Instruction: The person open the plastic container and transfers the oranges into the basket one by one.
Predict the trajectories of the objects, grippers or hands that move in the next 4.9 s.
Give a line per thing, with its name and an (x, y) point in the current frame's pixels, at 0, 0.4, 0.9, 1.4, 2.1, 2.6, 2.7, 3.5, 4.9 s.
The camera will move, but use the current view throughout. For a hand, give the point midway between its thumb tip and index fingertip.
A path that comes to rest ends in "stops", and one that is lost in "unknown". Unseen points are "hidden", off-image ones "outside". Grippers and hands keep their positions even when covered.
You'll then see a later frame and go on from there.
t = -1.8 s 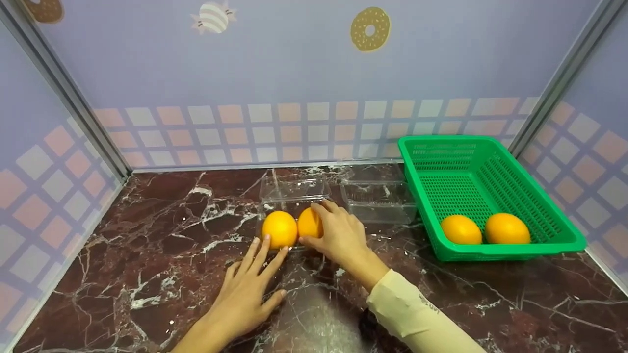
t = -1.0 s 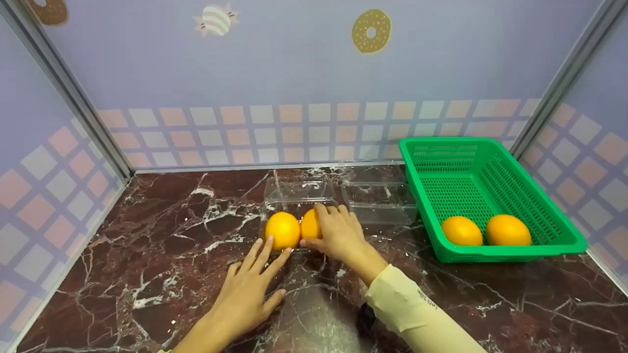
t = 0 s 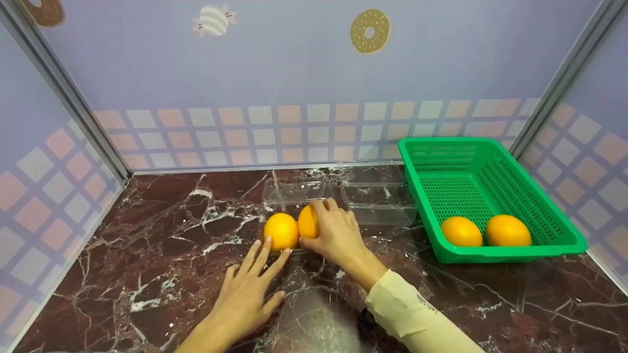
orange: (313, 223) (311, 220) (318, 219) (337, 216) (366, 207) (384, 204) (386, 203) (420, 191) (448, 195)
right hand: (301, 216) (300, 214) (307, 213) (326, 209) (356, 201) (373, 197) (375, 196) (410, 182) (439, 185)

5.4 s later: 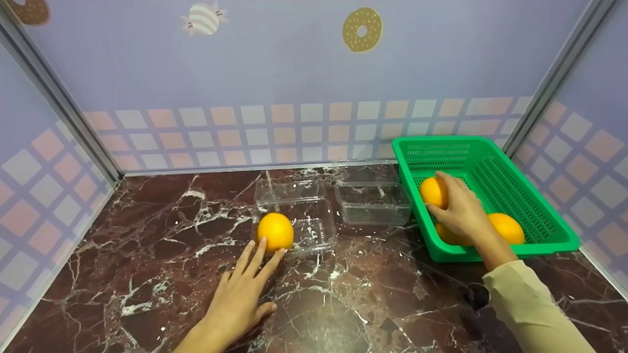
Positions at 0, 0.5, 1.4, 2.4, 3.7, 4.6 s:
orange: (438, 194) (436, 197) (436, 204) stops
right hand: (428, 184) (425, 189) (424, 194) (427, 183) (361, 177) (298, 200)

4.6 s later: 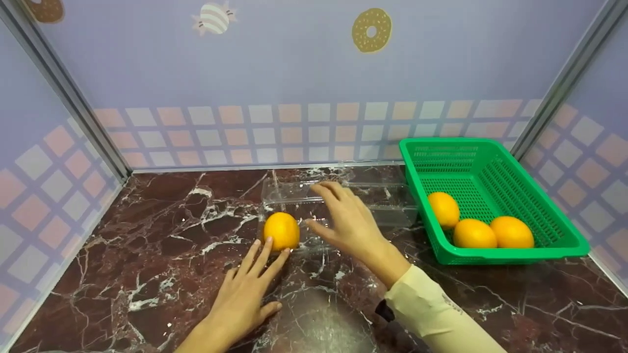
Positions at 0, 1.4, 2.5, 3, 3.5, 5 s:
orange: (282, 231) (280, 229) (284, 227) (283, 224) (286, 221) (350, 207)
right hand: (305, 199) (266, 227) (268, 224) (272, 215) (275, 214) (340, 202)

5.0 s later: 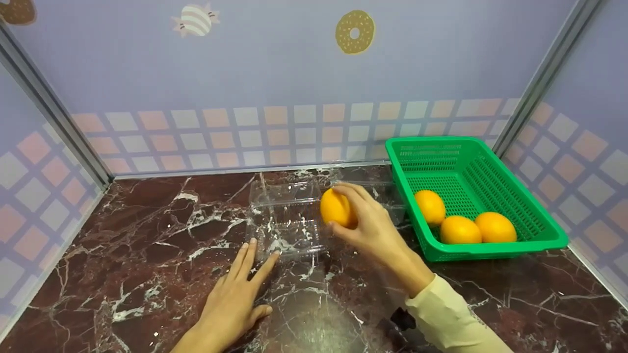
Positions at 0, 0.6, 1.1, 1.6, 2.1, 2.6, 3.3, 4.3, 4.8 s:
orange: (339, 208) (368, 200) (394, 195) (420, 191) (441, 187) (457, 188) (462, 193) (463, 198) (461, 204)
right hand: (328, 203) (357, 195) (383, 189) (408, 185) (430, 179) (446, 179) (450, 186) (449, 190) (451, 193)

